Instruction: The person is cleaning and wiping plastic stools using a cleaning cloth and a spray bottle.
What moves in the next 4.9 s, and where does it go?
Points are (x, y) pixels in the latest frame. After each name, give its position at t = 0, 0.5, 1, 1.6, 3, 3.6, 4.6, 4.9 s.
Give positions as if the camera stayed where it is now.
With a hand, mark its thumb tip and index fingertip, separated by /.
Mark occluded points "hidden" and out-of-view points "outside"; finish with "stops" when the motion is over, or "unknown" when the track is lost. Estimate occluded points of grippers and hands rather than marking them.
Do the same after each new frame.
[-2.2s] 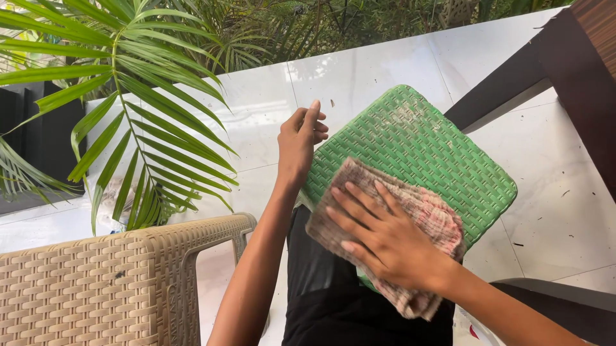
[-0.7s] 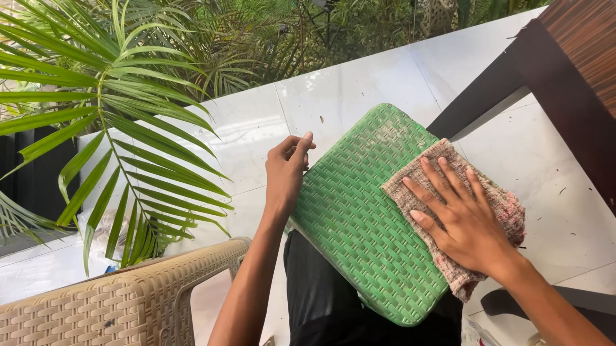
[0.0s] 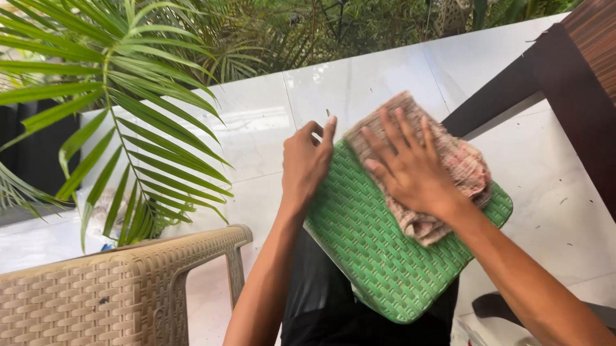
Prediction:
green plastic stool: (399, 221) (399, 213) (397, 210) (390, 208) (401, 209) (396, 205) (406, 211) (406, 210)
pink checked cleaning cloth: (422, 168) (410, 185) (425, 171) (441, 190) (436, 207) (471, 193) (456, 235) (466, 232)
left hand: (332, 117)/(324, 139) (315, 110)/(320, 134) (315, 106)/(322, 135) (323, 107)/(323, 138) (341, 120)/(326, 138) (337, 115)/(329, 143) (319, 106)/(332, 129) (313, 110)/(277, 88)
right hand: (371, 171)/(363, 134) (368, 192)/(359, 157) (380, 173)/(371, 137) (392, 181)/(387, 148) (386, 199)/(378, 161) (430, 195)/(421, 157) (411, 235)/(392, 208) (430, 233)/(415, 199)

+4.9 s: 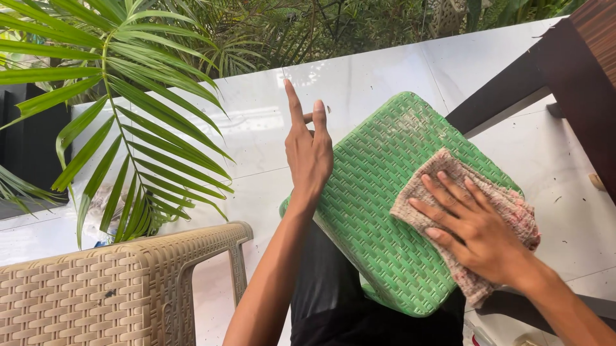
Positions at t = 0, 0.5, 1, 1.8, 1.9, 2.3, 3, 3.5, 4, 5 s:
green plastic stool: (409, 202) (408, 202) (416, 214) (416, 200) (415, 202) (414, 204) (406, 202) (400, 204) (398, 200) (405, 203)
pink checked cleaning cloth: (467, 223) (456, 216) (416, 211) (389, 212) (388, 208) (426, 228) (409, 223) (405, 220) (399, 220) (466, 175)
left hand: (318, 103)/(281, 81) (315, 98)/(287, 71) (305, 101)/(300, 91) (263, 106)/(275, 91) (262, 105)/(274, 89) (313, 166)/(309, 155) (307, 176)/(311, 165) (305, 176)/(308, 165) (304, 175)/(308, 165) (308, 179)/(311, 167)
right hand: (432, 225)/(417, 192) (421, 219)/(408, 187) (363, 212)/(347, 180) (338, 198)/(326, 169) (337, 198)/(327, 170) (354, 179)/(366, 177) (328, 176)/(341, 130) (325, 173)/(339, 131) (323, 171)/(338, 129) (415, 156)/(410, 127)

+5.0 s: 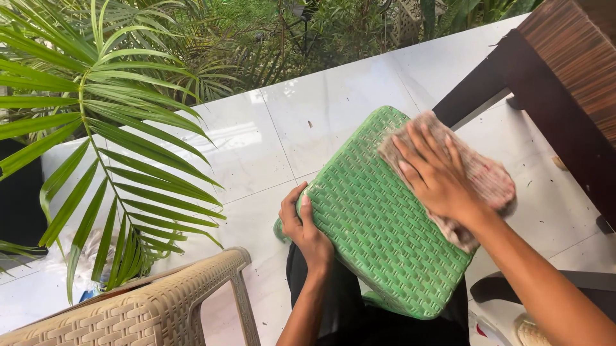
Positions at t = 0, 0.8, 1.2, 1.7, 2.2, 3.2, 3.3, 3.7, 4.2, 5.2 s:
green plastic stool: (399, 211) (395, 209) (394, 204) (391, 202) (394, 208) (400, 199) (401, 198) (389, 180) (385, 185) (385, 185)
pink checked cleaning cloth: (452, 178) (451, 163) (438, 162) (439, 161) (455, 173) (454, 215) (455, 211) (449, 179) (433, 210) (395, 236)
left hand: (303, 199)/(304, 186) (301, 199)/(304, 184) (297, 196)/(301, 181) (297, 196)/(301, 181) (296, 196)/(300, 180) (294, 189)/(300, 176) (297, 187)/(302, 174) (294, 200)/(288, 185) (367, 245)/(336, 217) (402, 247)/(377, 210)
right hand: (402, 164)/(394, 137) (412, 117)/(416, 106) (394, 134)/(401, 112) (392, 133)/(398, 116) (401, 148)/(409, 115) (451, 252)/(431, 225) (449, 247)/(432, 222) (452, 216)/(431, 192) (428, 207)/(422, 198) (445, 312)/(486, 333)

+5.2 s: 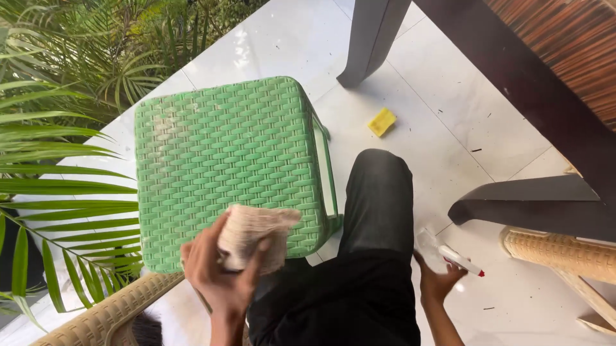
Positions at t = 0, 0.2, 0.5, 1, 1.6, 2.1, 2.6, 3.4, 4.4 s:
green plastic stool: (231, 173) (231, 173) (230, 178) (199, 159) (187, 174) (188, 178) (180, 174) (160, 183) (175, 185)
pink checked cleaning cloth: (255, 235) (262, 272) (247, 273) (197, 246) (138, 269) (128, 275) (122, 268) (120, 273) (126, 278)
clear spray bottle with white and red trigger: (445, 252) (443, 256) (451, 255) (454, 235) (331, 261) (352, 159) (367, 185) (274, 209) (398, 263)
left hand: (265, 243)/(228, 215) (285, 278)/(245, 252) (264, 264)/(265, 262) (223, 224)/(190, 229) (174, 238)/(122, 250) (162, 244)/(121, 247) (156, 240)/(106, 244) (160, 244)/(98, 256) (169, 245)/(103, 257)
right hand: (419, 258)/(470, 266) (428, 238)/(465, 251) (461, 238)/(481, 255) (441, 216)/(453, 206) (276, 255)/(270, 242) (290, 133)/(289, 129) (309, 157)/(312, 135) (210, 155)/(207, 141) (355, 217)/(352, 194)

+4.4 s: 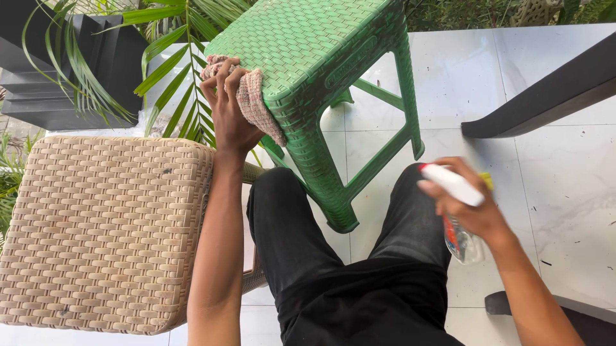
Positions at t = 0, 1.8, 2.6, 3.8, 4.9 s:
green plastic stool: (313, 67) (340, 86) (348, 84) (376, 63) (369, 70)
pink checked cleaning cloth: (246, 98) (290, 148) (302, 146) (387, 209) (381, 203)
clear spray bottle with white and red trigger: (458, 213) (479, 307) stops
left hand: (281, 102)/(249, 69) (312, 147)/(295, 130) (317, 152)/(311, 132) (391, 146)/(380, 139) (418, 78)/(393, 49)

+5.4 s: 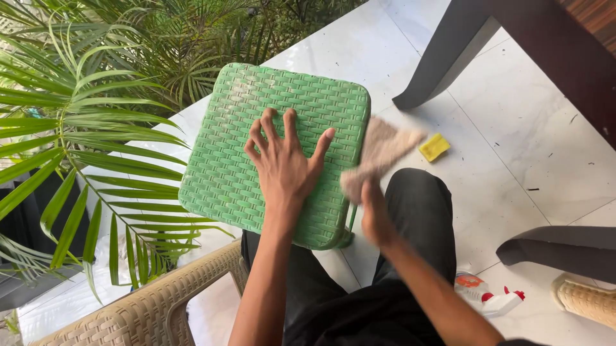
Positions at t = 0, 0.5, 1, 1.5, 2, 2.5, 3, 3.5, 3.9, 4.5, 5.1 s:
green plastic stool: (276, 154) (271, 160) (268, 165) (278, 160) (283, 162) (279, 163) (274, 163) (274, 168) (264, 165) stops
pink checked cleaning cloth: (380, 156) (379, 92) (340, 77) (360, 103) (344, 82) (367, 106) (362, 180) (368, 136) (409, 178) (422, 202) (398, 203)
left hand: (332, 134)/(290, 114) (331, 137)/(289, 113) (327, 139)/(289, 105) (328, 137)/(289, 103) (330, 141)/(292, 107) (328, 140)/(290, 107) (326, 139)/(287, 107) (328, 139)/(289, 107) (349, 157)/(336, 145) (402, 206)/(389, 171) (398, 223)/(401, 192)
right hand: (370, 188)/(356, 173) (376, 110)/(358, 101) (350, 82)/(332, 90) (366, 102)/(342, 109) (367, 93)/(340, 99) (375, 114)/(350, 124) (357, 208)/(349, 189) (353, 177)/(348, 144) (434, 189)/(408, 163) (402, 262)/(400, 220) (408, 267)/(433, 217)

